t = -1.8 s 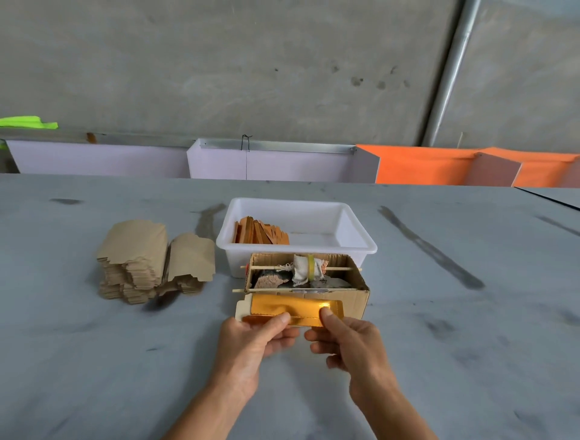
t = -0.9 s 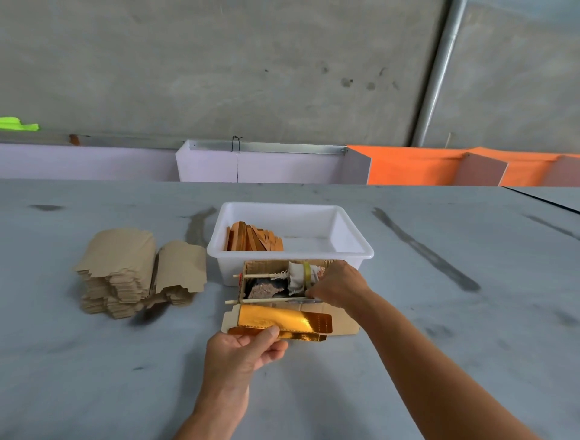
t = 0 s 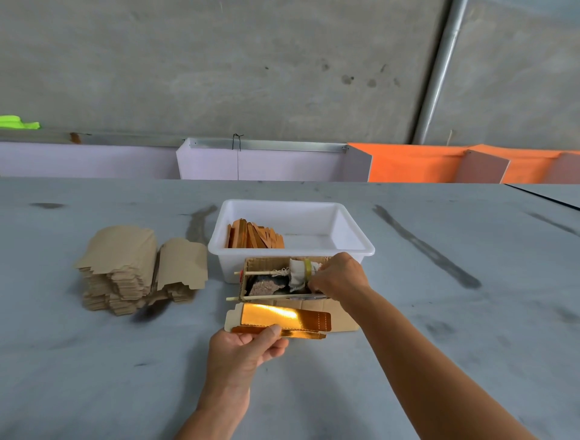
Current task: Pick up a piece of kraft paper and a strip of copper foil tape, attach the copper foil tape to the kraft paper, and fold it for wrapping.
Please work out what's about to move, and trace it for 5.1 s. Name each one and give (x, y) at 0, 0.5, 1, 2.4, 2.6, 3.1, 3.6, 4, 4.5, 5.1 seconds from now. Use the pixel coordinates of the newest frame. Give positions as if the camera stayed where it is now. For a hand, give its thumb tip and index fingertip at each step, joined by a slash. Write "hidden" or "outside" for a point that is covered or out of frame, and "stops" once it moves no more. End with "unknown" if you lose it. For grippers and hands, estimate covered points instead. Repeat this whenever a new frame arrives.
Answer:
left hand: (278, 329)/(274, 325) (276, 318)/(274, 316) (279, 318)/(274, 313) (275, 322)/(269, 322) (266, 328)/(263, 323) (273, 329)/(268, 322) (282, 329)/(278, 324) (282, 332)/(279, 328) (283, 335)/(280, 332) (284, 336)/(283, 334)
right hand: (312, 280)/(321, 275) (311, 285)/(322, 272) (312, 291)/(321, 274) (312, 308)/(320, 305) (317, 312)/(314, 314) (338, 308)/(338, 303) (290, 341)/(290, 335) (292, 340)/(289, 333) (289, 343)/(287, 330) (286, 346)/(280, 329)

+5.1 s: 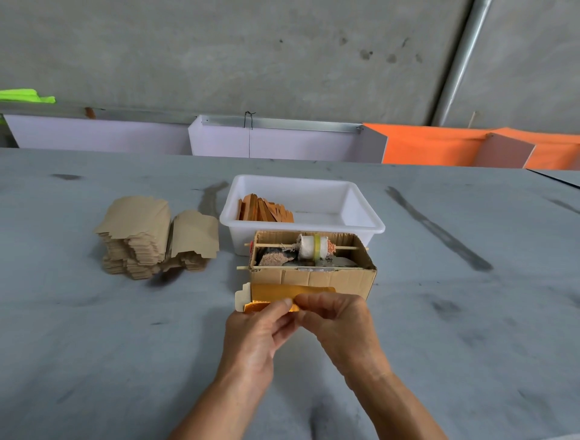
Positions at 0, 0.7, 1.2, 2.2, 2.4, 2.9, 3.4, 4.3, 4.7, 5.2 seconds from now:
gold foil kraft paper sleeve: (285, 295) (287, 305) (294, 303) (304, 314) (310, 309) (311, 309) (308, 302) (312, 301) (308, 287) (296, 251)
left hand: (292, 304)/(291, 301) (296, 304)/(287, 305) (301, 294)/(284, 293) (310, 307)/(293, 303) (312, 317)/(301, 313) (312, 322)/(306, 314) (312, 317)/(304, 308) (298, 309)/(286, 287) (306, 311)/(285, 277) (271, 268)/(271, 263)
right hand: (294, 313)/(288, 296) (292, 328)/(316, 296) (297, 317)/(335, 307) (308, 321)/(313, 320) (316, 316)/(320, 316) (307, 312)/(312, 310) (323, 303)/(325, 302) (327, 295)/(328, 303) (310, 294)/(307, 298) (300, 248)/(303, 252)

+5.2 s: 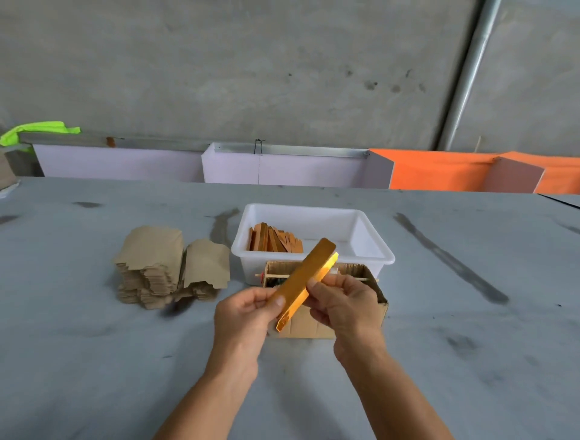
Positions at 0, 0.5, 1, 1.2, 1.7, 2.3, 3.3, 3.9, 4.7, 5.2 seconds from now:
gold foil kraft paper sleeve: (305, 281) (264, 213) (252, 226) (250, 227) hidden hidden hidden hidden hidden hidden
gold foil kraft paper sleeve: (207, 263) (207, 263) (207, 263) (207, 263) (207, 263) (208, 250) (301, 313) (306, 367) stops
left hand: (280, 298)/(281, 293) (248, 223)/(249, 219) (250, 236)/(257, 248) (238, 230)/(249, 231) (181, 245)/(196, 228) (186, 244)/(195, 236) (265, 293)/(271, 293) (281, 400)/(274, 403) (283, 372)/(278, 379) (281, 380)/(271, 381)
right hand: (309, 278)/(312, 283) (268, 229)/(274, 221) (270, 238)/(267, 237) (259, 227)/(255, 230) (203, 277)/(195, 263) (205, 296)/(205, 282) (322, 303)/(318, 298) (338, 396)/(339, 399) (341, 380)/(337, 389) (343, 386)/(342, 385)

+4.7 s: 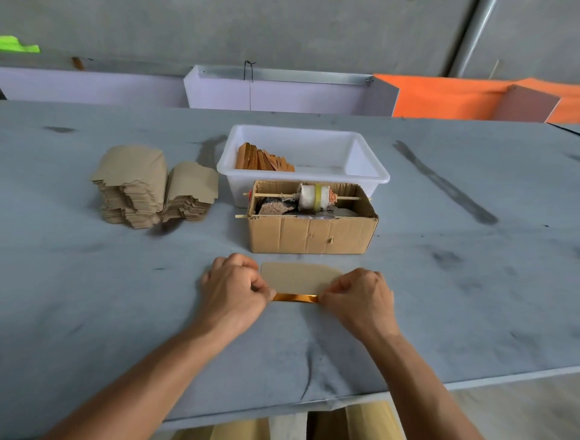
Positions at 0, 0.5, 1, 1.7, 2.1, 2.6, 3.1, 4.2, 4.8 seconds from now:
gold foil kraft paper sleeve: (297, 282) (299, 280) (302, 277) (302, 288) (298, 286) (295, 287) (293, 290) (293, 294) (304, 271)
left hand: (274, 284)/(269, 289) (272, 290)/(262, 290) (275, 328)/(284, 317) (286, 272)/(276, 258) (289, 273)/(278, 261) (285, 270)/(286, 264) (275, 269)/(283, 275) (265, 325)/(275, 309) (270, 274)/(276, 275)
right hand: (329, 290)/(325, 298) (331, 294)/(330, 293) (343, 301)/(315, 299) (342, 318)/(318, 318) (320, 267)/(314, 264) (316, 261)/(303, 262) (324, 285)/(318, 286) (344, 314)/(325, 313) (328, 286)/(324, 255)

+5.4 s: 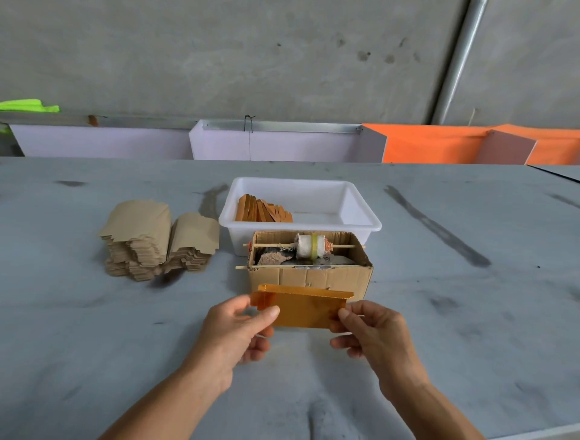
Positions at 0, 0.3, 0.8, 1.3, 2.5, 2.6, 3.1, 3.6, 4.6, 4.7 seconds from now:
gold foil kraft paper sleeve: (302, 307) (305, 299) (299, 290) (307, 279) (295, 286) (298, 287) (299, 289) (313, 297) (303, 307) (306, 306)
left hand: (277, 309)/(268, 301) (281, 306)/(280, 307) (280, 292)/(277, 297) (282, 277)/(280, 286) (292, 294)/(277, 285) (297, 295)/(280, 286) (271, 282)/(275, 293) (290, 300)/(292, 303) (294, 330)/(301, 307) (302, 322)/(304, 306)
right hand: (341, 310)/(334, 318) (342, 304)/(338, 302) (328, 304)/(327, 306) (325, 299)/(323, 303) (318, 296)/(339, 279) (307, 299)/(325, 286) (318, 300)/(316, 302) (326, 305)/(319, 298) (304, 314)/(300, 323) (306, 311)/(305, 322)

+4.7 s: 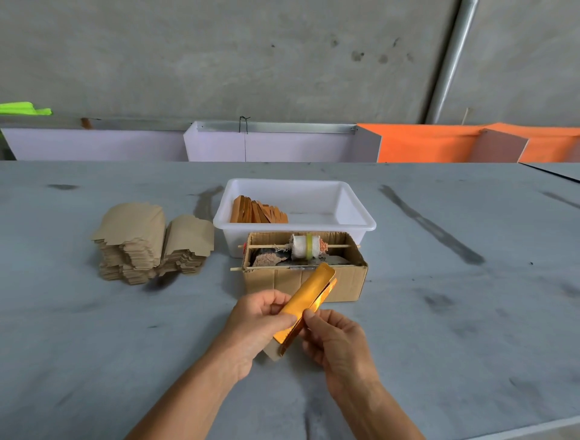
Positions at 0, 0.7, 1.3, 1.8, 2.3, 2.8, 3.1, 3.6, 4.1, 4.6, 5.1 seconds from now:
gold foil kraft paper sleeve: (301, 307) (308, 298) (291, 288) (286, 289) (286, 283) (285, 286) (287, 288) (287, 289) (289, 290) (290, 288) (294, 288)
left hand: (297, 323)/(299, 307) (299, 316)/(287, 303) (286, 292)/(280, 292) (281, 292)/(276, 290) (283, 286)/(280, 285) (282, 289)/(279, 288) (283, 290)/(280, 289) (282, 290)/(280, 291) (286, 294)/(282, 292) (288, 292)/(283, 290) (288, 289)/(282, 289)
right hand: (301, 311)/(300, 323) (321, 306)/(330, 311) (322, 300)/(315, 303) (322, 250)/(324, 251) (311, 260)/(325, 253) (306, 262)/(324, 251) (308, 259)/(324, 251) (310, 257)/(324, 249) (315, 250)/(323, 243) (315, 250)/(320, 237) (314, 260)/(321, 249)

